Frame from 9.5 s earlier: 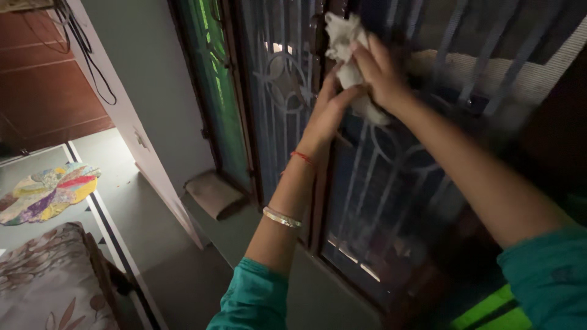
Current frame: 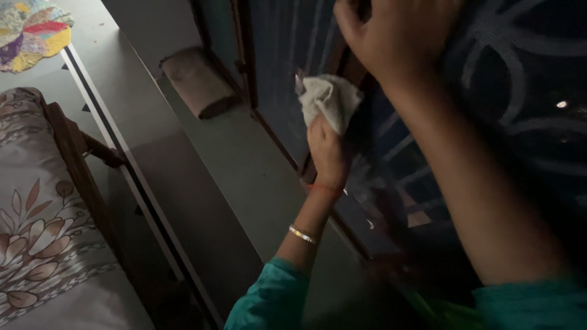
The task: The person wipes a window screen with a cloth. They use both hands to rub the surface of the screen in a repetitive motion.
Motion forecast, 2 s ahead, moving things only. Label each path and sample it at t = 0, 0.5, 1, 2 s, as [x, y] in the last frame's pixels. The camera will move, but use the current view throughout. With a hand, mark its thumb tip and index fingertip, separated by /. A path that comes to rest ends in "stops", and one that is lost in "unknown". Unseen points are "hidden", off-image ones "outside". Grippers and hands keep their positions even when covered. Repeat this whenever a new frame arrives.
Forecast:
off-white cleaning cloth: [327, 103] [310, 153] [301, 172] [304, 164]
left hand: [341, 127]/[333, 108] [321, 172]/[314, 153] [315, 182]/[309, 174] [316, 173]/[313, 175]

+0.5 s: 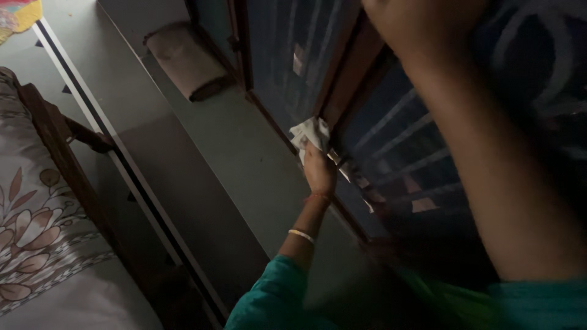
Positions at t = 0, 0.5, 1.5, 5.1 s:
off-white cleaning cloth: [311, 138] [300, 157] [303, 148] [364, 52]
left hand: [322, 157]/[315, 137] [314, 167]/[307, 159] [316, 157]/[312, 160] [332, 47]/[347, 35]

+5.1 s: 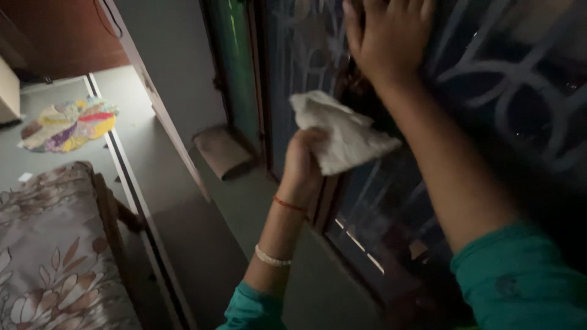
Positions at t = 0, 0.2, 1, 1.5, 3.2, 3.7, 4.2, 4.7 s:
off-white cleaning cloth: [339, 133] [296, 67] outside [381, 86] hidden [443, 67] [445, 50] [418, 106]
left hand: [316, 132]/[326, 124] [302, 78]/[306, 64] [440, 27]/outside [370, 83]/[384, 61] [368, 61]/[334, 32] [367, 69]/[341, 38] [366, 71]/[337, 39] [372, 74]/[339, 38]

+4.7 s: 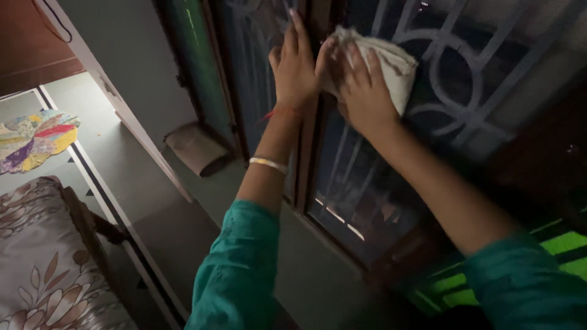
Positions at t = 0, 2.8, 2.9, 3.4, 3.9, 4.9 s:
off-white cleaning cloth: [374, 72] outside outside outside outside [388, 37]
left hand: [328, 46]/[293, 13] outside outside outside outside outside
right hand: [339, 93]/[333, 54] outside outside [370, 18]/outside outside [350, 49]/[357, 18]

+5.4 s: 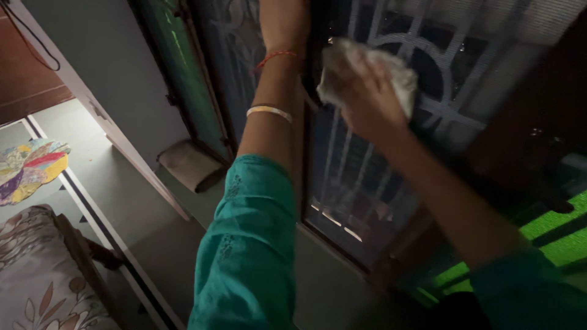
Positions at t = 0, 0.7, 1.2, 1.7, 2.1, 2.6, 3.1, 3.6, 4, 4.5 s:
off-white cleaning cloth: [369, 81] [423, 28] [348, 63] [345, 129] [317, 133] [291, 119] [304, 67] [343, 62] [365, 98] [317, 66]
right hand: [346, 95]/[333, 67] [364, 34]/outside [319, 79]/[312, 44] [332, 150]/[314, 137] [321, 114]/[307, 121] [348, 53]/[362, 12] outside [367, 13]/outside outside [340, 22]/outside

